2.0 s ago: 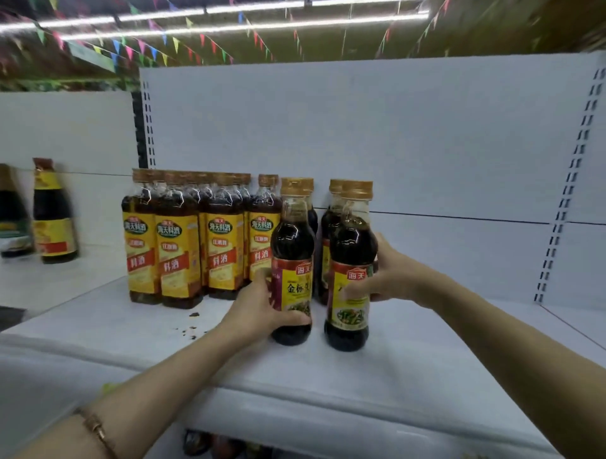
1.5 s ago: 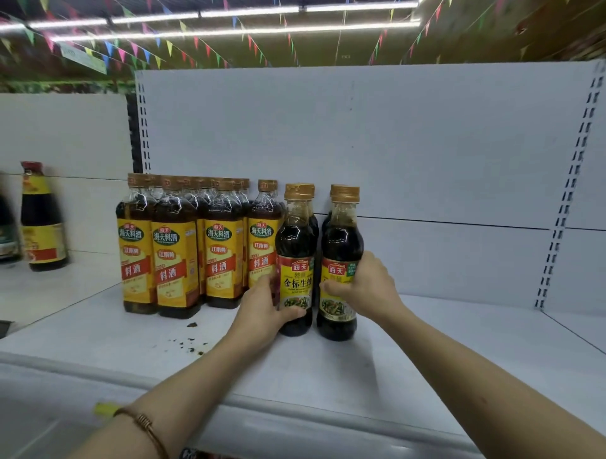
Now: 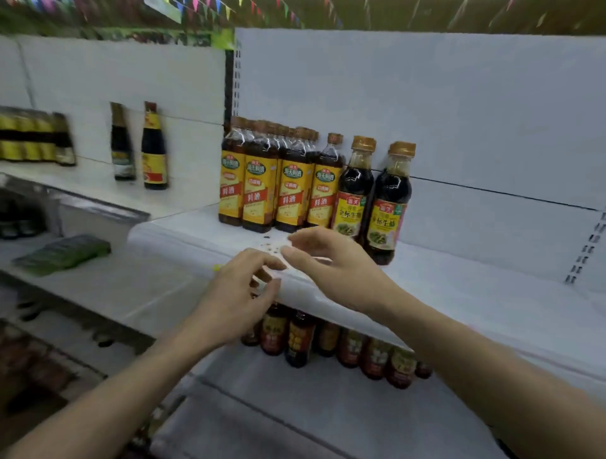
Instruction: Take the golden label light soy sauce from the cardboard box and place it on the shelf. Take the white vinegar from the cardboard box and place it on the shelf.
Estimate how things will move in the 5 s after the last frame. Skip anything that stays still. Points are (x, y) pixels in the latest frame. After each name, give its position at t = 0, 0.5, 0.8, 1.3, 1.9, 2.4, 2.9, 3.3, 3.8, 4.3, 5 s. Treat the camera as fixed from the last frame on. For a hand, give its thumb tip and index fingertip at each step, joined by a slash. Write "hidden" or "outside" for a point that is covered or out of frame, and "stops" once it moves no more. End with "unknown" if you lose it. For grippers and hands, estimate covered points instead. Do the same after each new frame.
left hand: (279, 278)/(288, 268) outside outside outside outside outside outside outside outside outside outside
right hand: (281, 245)/(285, 234) outside outside outside outside outside outside outside outside outside outside

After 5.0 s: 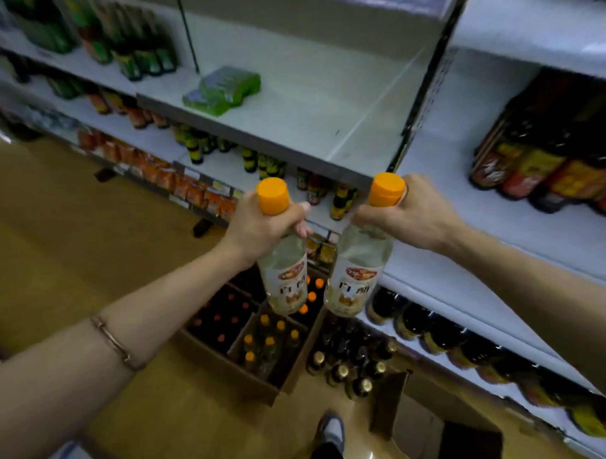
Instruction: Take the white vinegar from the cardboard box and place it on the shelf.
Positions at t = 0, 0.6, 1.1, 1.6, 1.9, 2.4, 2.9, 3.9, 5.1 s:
white vinegar bottle with orange cap: (283, 257) outside hidden hidden hidden outside outside outside outside
white vinegar bottle with orange cap: (363, 254) outside hidden hidden hidden outside outside outside outside
left hand: (309, 207)/(304, 231) outside unknown
right hand: (348, 211)/(376, 219) outside unknown

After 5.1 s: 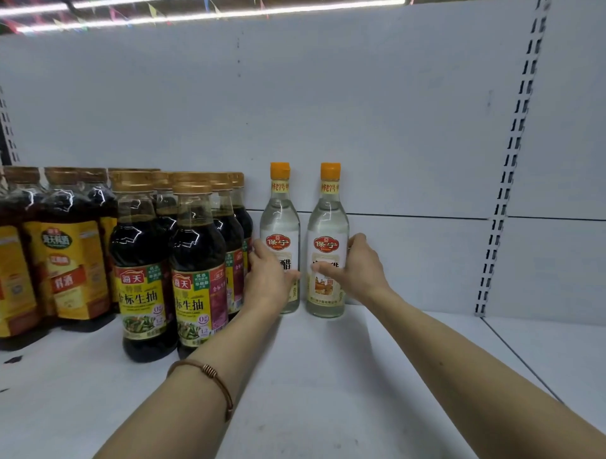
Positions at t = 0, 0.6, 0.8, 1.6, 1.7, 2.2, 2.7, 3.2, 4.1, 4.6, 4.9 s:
left hand: (299, 270)/(258, 239) (302, 286)/(280, 274) (302, 298)/(289, 288) unknown
right hand: (313, 266)/(340, 248) (321, 270)/(355, 249) (318, 289)/(330, 281) unknown

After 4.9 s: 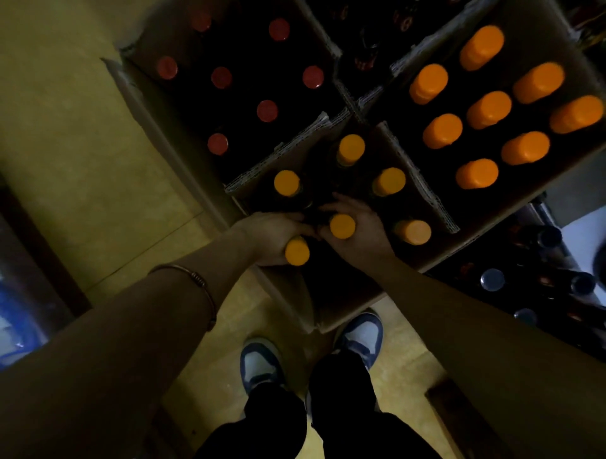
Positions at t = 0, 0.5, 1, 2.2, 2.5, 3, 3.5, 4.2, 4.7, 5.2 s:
white vinegar bottle with orange cap: (297, 254) (330, 277) hidden hidden hidden hidden hidden hidden hidden hidden
white vinegar bottle with orange cap: (341, 231) (400, 242) hidden hidden hidden hidden hidden hidden hidden hidden
left hand: (306, 255)/(321, 231) (350, 302)/(360, 281) unknown
right hand: (318, 228)/(320, 204) (365, 233)/(367, 213) unknown

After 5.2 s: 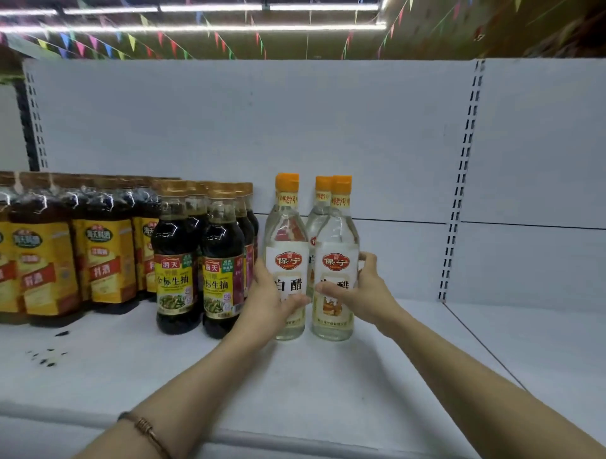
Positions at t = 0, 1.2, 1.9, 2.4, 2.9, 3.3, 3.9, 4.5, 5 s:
white vinegar bottle with orange cap: (286, 259) (281, 249) (274, 245) stops
white vinegar bottle with orange cap: (335, 261) (322, 251) stops
left hand: (308, 294)/(276, 254) (297, 280)/(269, 244) (297, 277)/(267, 247) (149, 454)/(169, 427) unknown
right hand: (316, 285)/(346, 259) (304, 269)/(328, 258) (323, 268)/(353, 254) (160, 408)/(185, 391) unknown

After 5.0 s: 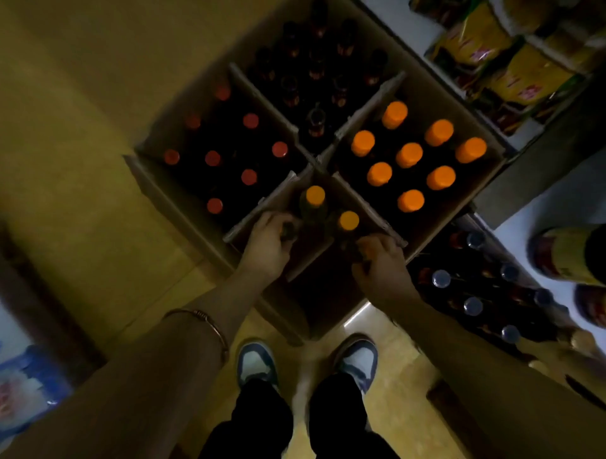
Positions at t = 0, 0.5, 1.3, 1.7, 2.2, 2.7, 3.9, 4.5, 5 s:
white vinegar bottle with orange cap: (284, 233) (283, 252) (294, 269) (386, 356) hidden hidden hidden hidden hidden
white vinegar bottle with orange cap: (365, 257) (359, 263) (389, 279) hidden hidden hidden hidden hidden hidden
left hand: (289, 237)/(291, 217) (301, 257)/(301, 234) (338, 272)/(329, 265) unknown
right hand: (354, 265)/(355, 240) (346, 271)/(345, 244) (366, 272)/(369, 259) unknown

